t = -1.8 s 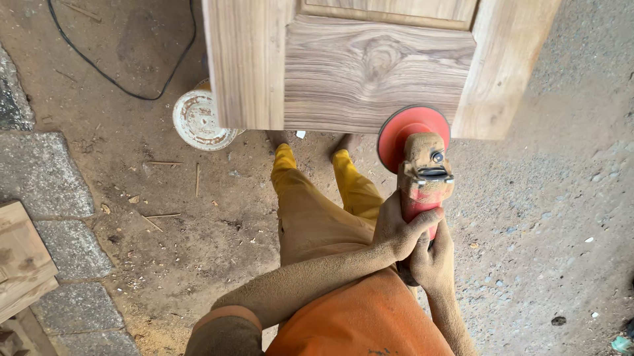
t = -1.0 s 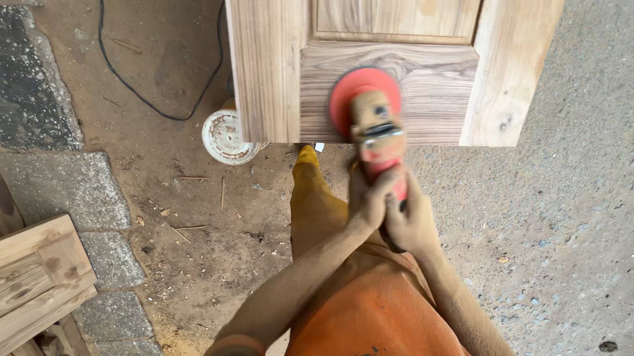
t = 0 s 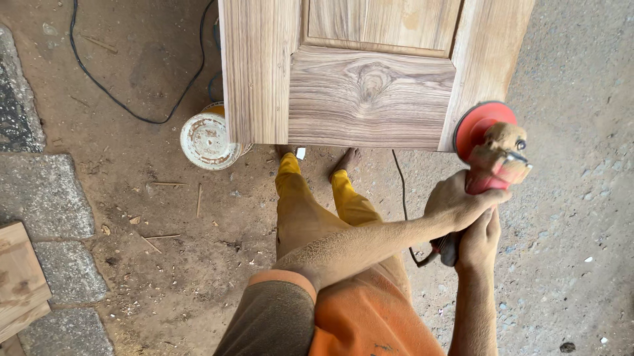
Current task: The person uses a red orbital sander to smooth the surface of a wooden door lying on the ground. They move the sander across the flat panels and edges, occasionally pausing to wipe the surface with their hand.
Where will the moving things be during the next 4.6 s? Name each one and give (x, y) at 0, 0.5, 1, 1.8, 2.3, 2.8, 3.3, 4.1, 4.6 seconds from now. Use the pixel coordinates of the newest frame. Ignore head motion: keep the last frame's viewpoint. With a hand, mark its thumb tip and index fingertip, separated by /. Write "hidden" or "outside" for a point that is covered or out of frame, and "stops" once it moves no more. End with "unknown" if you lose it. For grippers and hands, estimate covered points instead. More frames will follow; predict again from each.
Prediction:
red orbital sander: (495, 168) (321, 111) (341, 161) (491, 122) (284, 86) (382, 109) (490, 165) (397, 170) (570, 213)
left hand: (503, 195)/(481, 191) (334, 135)/(331, 123) (357, 180)/(355, 166) (503, 146)/(476, 145) (301, 104)/(299, 98) (394, 131)/(387, 119) (500, 188)/(475, 182) (408, 194)/(401, 184) (577, 248)/(534, 223)
right hand: (488, 203)/(470, 193) (329, 153)/(334, 134) (351, 201)/(362, 169) (486, 159)/(467, 150) (302, 131)/(305, 103) (382, 148)/(389, 130) (483, 197)/(468, 185) (399, 210)/(398, 187) (563, 241)/(538, 219)

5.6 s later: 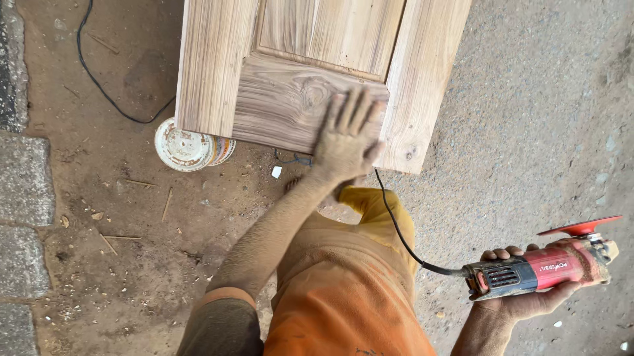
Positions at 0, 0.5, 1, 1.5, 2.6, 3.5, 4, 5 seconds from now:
red orbital sander: (567, 262) outside (631, 39) (468, 92) (461, 140) (466, 110) (473, 99) outside
left hand: (384, 142)/(375, 99) (437, 153)/(424, 120) (474, 178)/(464, 173) (520, 79)/(494, 71) (492, 123)/(473, 120) (495, 102)/(479, 96) (507, 86)/(488, 85) outside
right hand: (574, 291)/(529, 258) outside/(618, 136) outside/(589, 72) (510, 96)/(480, 67) (508, 131)/(472, 118) (506, 107)/(479, 100) (519, 95)/(492, 90) outside

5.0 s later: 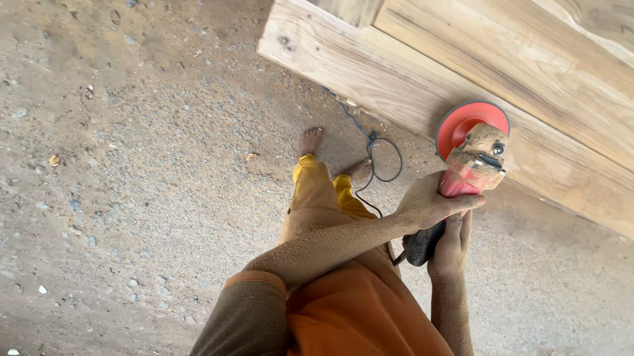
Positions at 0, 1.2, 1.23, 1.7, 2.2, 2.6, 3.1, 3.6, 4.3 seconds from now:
red orbital sander: (472, 172) (312, 67) (314, 70) (321, 63) (324, 69) (322, 71) (301, 60) (374, 99) (435, 138)
left hand: (479, 203)/(466, 187) (323, 82)/(326, 82) (325, 82)/(327, 82) (328, 78)/(332, 78) (332, 89)/(339, 89) (330, 90)/(335, 93) (311, 78)/(316, 79) (383, 115)/(380, 112) (446, 161)/(434, 156)
right hand: (456, 209)/(452, 192) (316, 107)/(328, 87) (316, 106)/(328, 87) (325, 109)/(339, 88) (322, 111)/(338, 92) (322, 116)/(335, 100) (307, 105)/(315, 89) (372, 143)/(377, 128) (428, 175)/(425, 165)

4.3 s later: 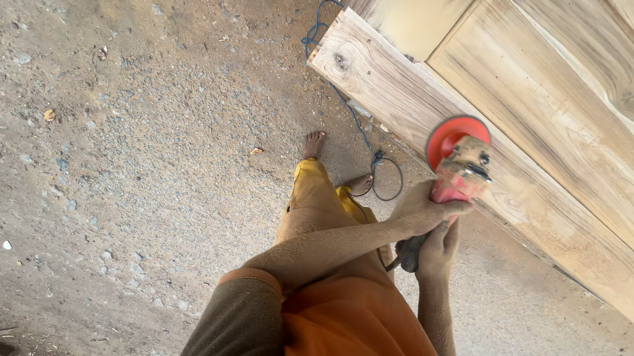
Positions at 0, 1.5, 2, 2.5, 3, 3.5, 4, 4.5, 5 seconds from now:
red orbital sander: (460, 183) (385, 73) (364, 62) (463, 156) (542, 222) (602, 280) (526, 232) (414, 114) (365, 111)
left hand: (469, 209)/(455, 199) (394, 89)/(390, 86) (377, 86)/(376, 89) (475, 179)/(458, 175) (555, 246)/(536, 240) (613, 309)/(576, 288) (532, 261)/(512, 248) (425, 139)/(411, 136) (379, 135)/(379, 133)
right hand: (447, 217)/(442, 205) (378, 115)/(384, 104) (366, 110)/(384, 94) (452, 191)/(458, 178) (528, 251)/(518, 240) (596, 309)/(569, 290) (512, 262)/(494, 246) (405, 158)/(408, 141) (368, 154)/(379, 132)

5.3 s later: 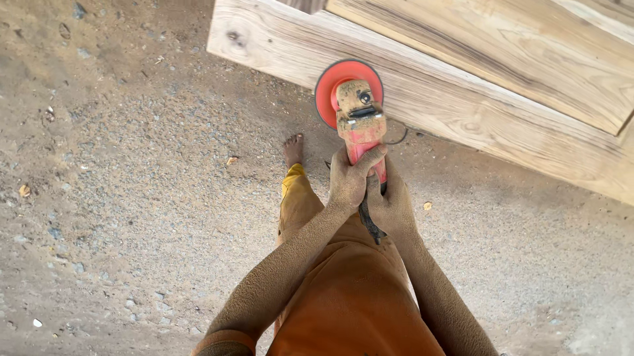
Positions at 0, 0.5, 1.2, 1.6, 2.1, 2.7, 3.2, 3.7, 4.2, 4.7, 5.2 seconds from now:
red orbital sander: (363, 130) (497, 189) (411, 154) (415, 155) (582, 222) outside (569, 136) (416, 125) (545, 164) outside (533, 145)
left hand: (381, 150)/(378, 150) (513, 212)/(498, 202) (433, 177)/(424, 168) (432, 176)/(427, 167) (599, 244)/(579, 233) outside (599, 158)/(567, 152) (439, 140)/(427, 134) (570, 186)/(549, 182) outside (551, 170)/(527, 162)
right hand: (369, 168)/(373, 150) (491, 223)/(479, 209) (417, 197)/(415, 182) (423, 198)/(431, 173) (582, 251)/(559, 239) outside (570, 173)/(543, 165) (441, 160)/(444, 131) (551, 198)/(533, 190) outside/(615, 238) (542, 185)/(532, 169)

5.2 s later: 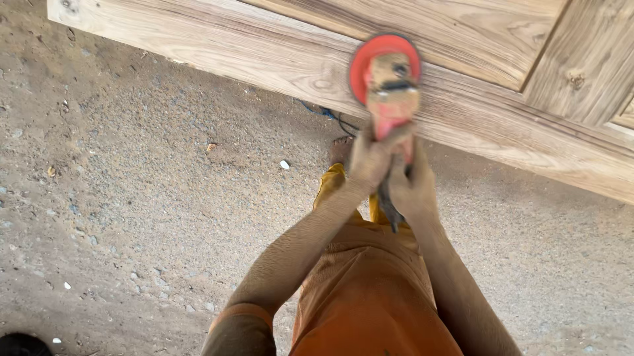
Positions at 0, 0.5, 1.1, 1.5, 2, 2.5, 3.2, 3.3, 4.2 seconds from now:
red orbital sander: (392, 105) (333, 113) (570, 200) (606, 207) (370, 141) (561, 208) (498, 156) (442, 132) outside
left hand: (407, 132)/(401, 127) (349, 130)/(354, 128) (589, 230)/(563, 219) (631, 237)/(602, 217) (391, 161)/(384, 151) (582, 240)/(563, 228) (514, 179)/(502, 169) (460, 151)/(443, 145) outside
right hand: (398, 150)/(403, 134) (344, 153)/(357, 129) (563, 238)/(539, 227) (597, 244)/(566, 232) (389, 181)/(400, 156) (562, 247)/(537, 236) (505, 203)/(517, 172) (459, 186)/(470, 152) outside

